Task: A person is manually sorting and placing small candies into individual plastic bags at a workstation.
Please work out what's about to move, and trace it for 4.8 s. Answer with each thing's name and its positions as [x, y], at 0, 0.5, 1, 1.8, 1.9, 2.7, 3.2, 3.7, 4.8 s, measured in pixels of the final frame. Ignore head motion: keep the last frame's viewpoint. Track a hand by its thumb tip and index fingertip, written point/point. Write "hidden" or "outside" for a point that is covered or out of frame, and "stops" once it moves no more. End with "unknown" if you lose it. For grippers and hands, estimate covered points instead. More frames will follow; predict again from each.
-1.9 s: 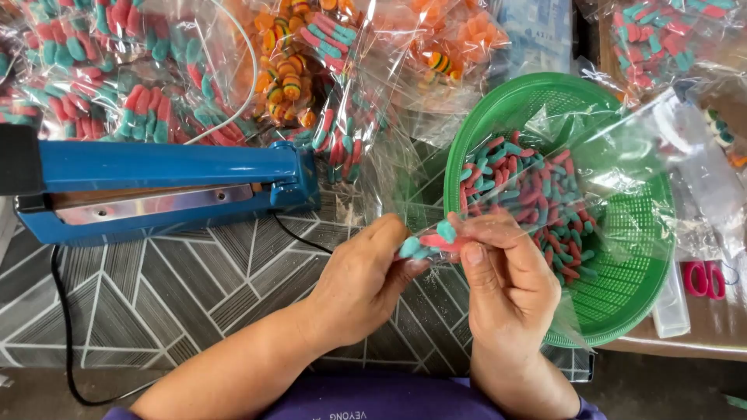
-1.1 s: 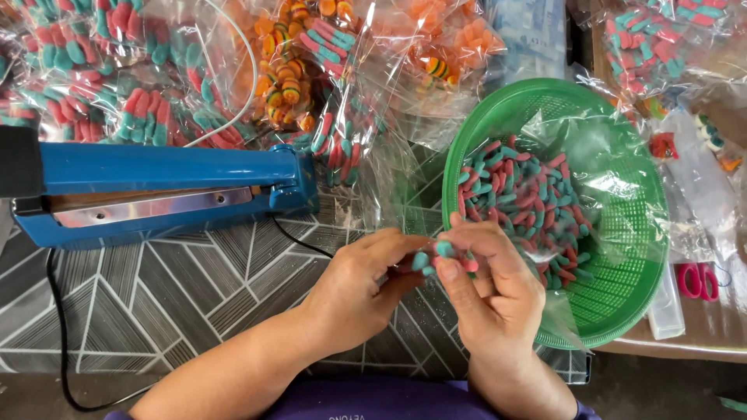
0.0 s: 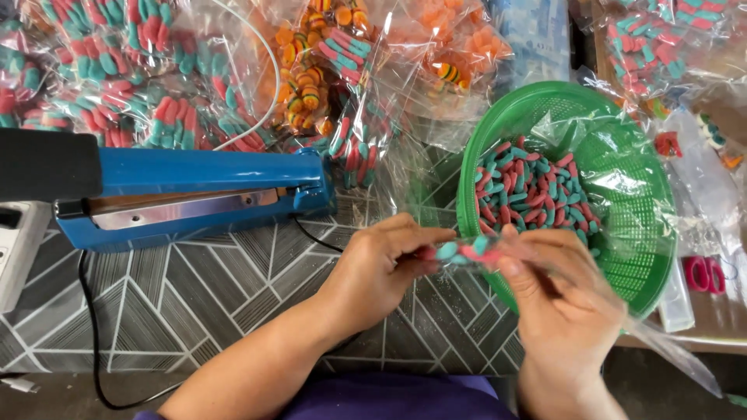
small clear plastic bag of pink and blue gummies: [469, 251] [476, 265] [484, 259] [473, 266] [473, 268] [471, 269] [471, 264] [474, 259] [471, 257]
left hand: [434, 262]/[454, 234] [453, 274]/[431, 261] [459, 292]/[454, 283] [456, 301]/[450, 300] [447, 297]/[440, 300] [462, 292]/[461, 275] [465, 304]/[449, 269] [448, 268]/[456, 247] [457, 274]/[460, 244]
right hand: [496, 263]/[510, 251] [510, 278]/[513, 271] [502, 250]/[506, 245] [483, 255]/[486, 248] [481, 258]/[487, 250] [487, 264]/[489, 257] [495, 259]/[499, 250] [498, 256]/[503, 244] [507, 257]/[504, 243]

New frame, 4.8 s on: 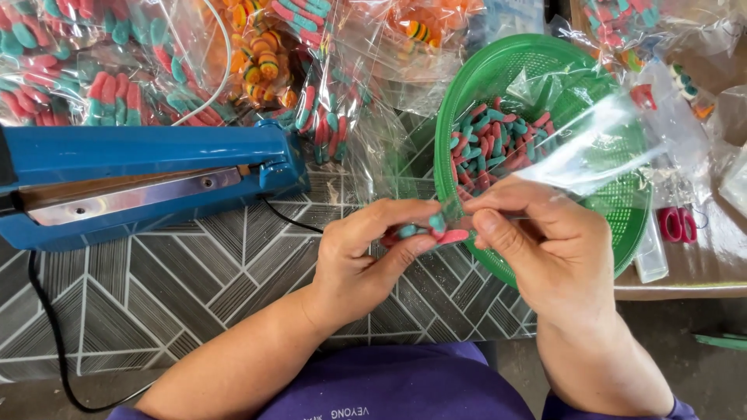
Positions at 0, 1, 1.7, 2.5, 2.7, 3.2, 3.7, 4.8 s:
small clear plastic bag of pink and blue gummies: [446, 224] [437, 228] [444, 243] [443, 242] [456, 241] [503, 200] [478, 145] [364, 159]
left hand: [433, 243]/[434, 211] [433, 247]/[424, 233] [442, 272]/[432, 260] [440, 262]/[425, 204] [431, 258]/[434, 211] [401, 204]/[402, 167] [310, 211]/[306, 134] [410, 237]/[352, 134]
right hand: [483, 221]/[479, 207] [456, 216]/[473, 210] [469, 238]/[471, 223] [453, 255]/[465, 200] [506, 218]/[497, 209] [530, 176]/[536, 186] [521, 46]/[520, 44] [377, 74]/[398, 74]

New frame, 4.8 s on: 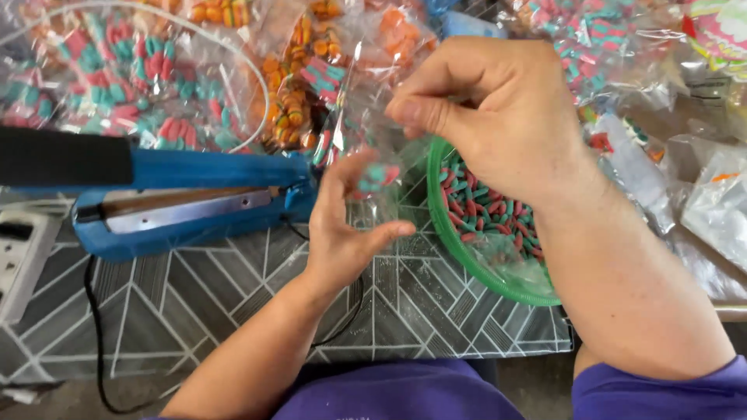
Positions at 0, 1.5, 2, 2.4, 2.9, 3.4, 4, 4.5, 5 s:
small clear plastic bag of pink and blue gummies: [379, 163] [428, 221] [438, 231] [429, 237] [433, 236] [435, 227] [427, 223] [422, 235] [423, 248]
left hand: [412, 232]/[367, 155] [432, 259]/[436, 223] [436, 260]/[436, 243] [435, 264]/[427, 247] [428, 258]/[432, 232] [425, 233]/[441, 233] [419, 233]/[408, 228] [415, 227]/[419, 212] [427, 253]/[408, 205]
right hand: [389, 108]/[403, 107] [473, 175]/[479, 179] [479, 171]/[480, 177] [467, 174]/[468, 178] [462, 177]/[461, 177] [466, 174]/[466, 176] [453, 184]/[452, 187] [445, 188]/[448, 190] [452, 186]/[451, 189]

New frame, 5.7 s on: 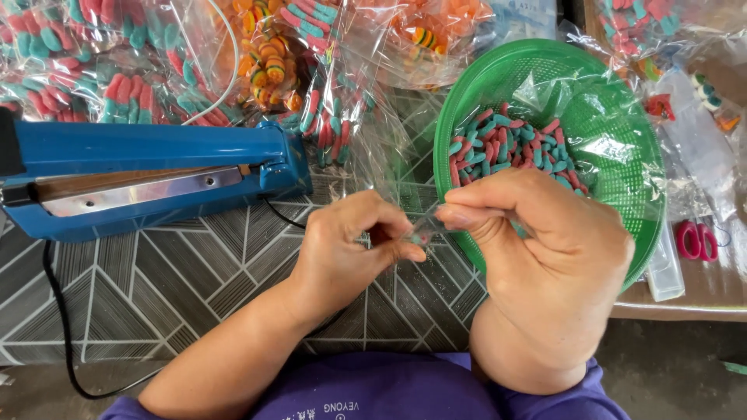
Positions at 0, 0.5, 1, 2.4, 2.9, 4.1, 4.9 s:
small clear plastic bag of pink and blue gummies: [418, 233] [424, 233] [418, 243] [386, 225] [391, 221] [379, 340] [385, 333]
pink-handled scissors: [696, 238] [696, 238] [696, 238] [677, 237] outside [461, 360] [463, 354]
left hand: [428, 253]/[405, 238] [431, 261]/[429, 223] [428, 270]/[420, 250] [405, 214]/[404, 208] [409, 224]/[411, 210] [411, 343]/[414, 328] [406, 335]/[412, 320]
right hand: [443, 196]/[456, 202] [502, 169]/[512, 174] [519, 168]/[520, 180] [676, 245]/[691, 232] outside [454, 406]/[435, 338] [450, 399]/[441, 344]

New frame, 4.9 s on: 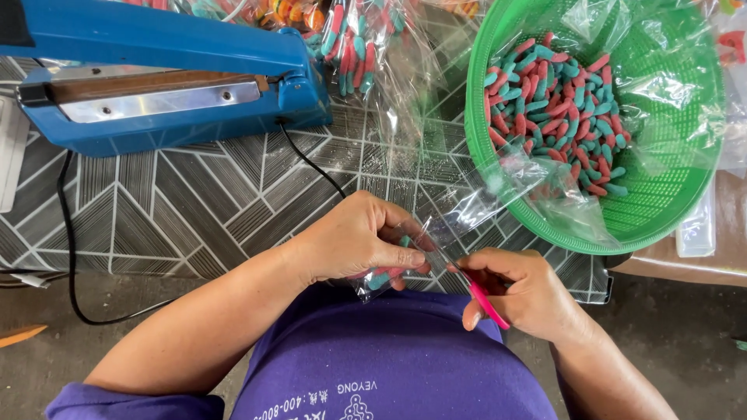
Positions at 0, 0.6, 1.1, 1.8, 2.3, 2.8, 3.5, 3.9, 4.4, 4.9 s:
small clear plastic bag of pink and blue gummies: [399, 261] [405, 267] [407, 265] [390, 227] [406, 247] [414, 245] [416, 248] [414, 239] [419, 238] [425, 237]
pink-handled scissors: [476, 292] [470, 290] [465, 282] [453, 202] stops
left hand: [421, 263]/[428, 250] [434, 274]/[439, 261] [436, 271]/[436, 257] [410, 248]/[410, 168] [416, 277]/[424, 210] [413, 267]/[414, 251] [415, 266]/[430, 244] [414, 251]/[425, 233] [420, 248]/[428, 232] [415, 252]/[416, 215]
right hand: [459, 332]/[454, 281] [448, 330]/[447, 277] [438, 313]/[441, 267] [436, 238]/[430, 214] [434, 237]/[434, 238] [454, 242]/[455, 216] [454, 250]/[455, 244] [453, 252]/[460, 245] [454, 252]/[457, 247] [450, 260]/[460, 249]

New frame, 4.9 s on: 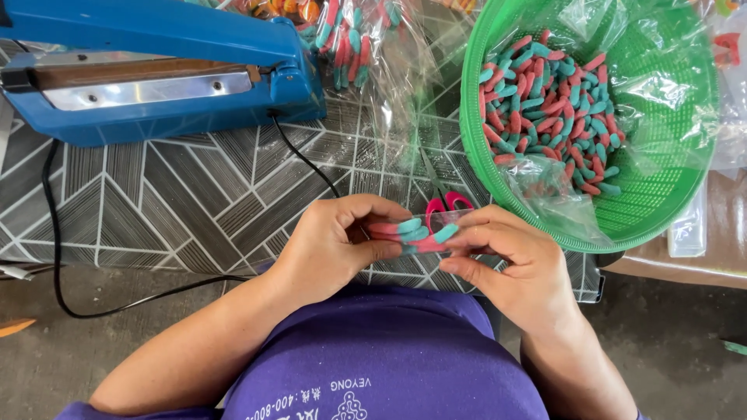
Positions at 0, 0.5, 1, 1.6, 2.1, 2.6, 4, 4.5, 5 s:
small clear plastic bag of pink and blue gummies: [416, 234] [421, 247] [435, 239] [433, 236] [434, 244] [436, 237] [450, 234] [454, 228] [444, 232]
left hand: [406, 249]/[407, 213] [414, 266]/[408, 247] [423, 248]/[416, 242] [415, 243]/[429, 230] [431, 262]/[446, 225] [435, 226]/[439, 227] [433, 242]/[414, 190] [443, 243]/[419, 180] [440, 241]/[410, 184]
right hand: [440, 259]/[450, 247] [442, 262]/[453, 253] [458, 248]/[466, 241] [450, 250]/[456, 225] [450, 257]/[463, 233] [451, 252]/[450, 240] [458, 248]/[460, 234] [468, 248]/[475, 218] [454, 258]/[457, 221]

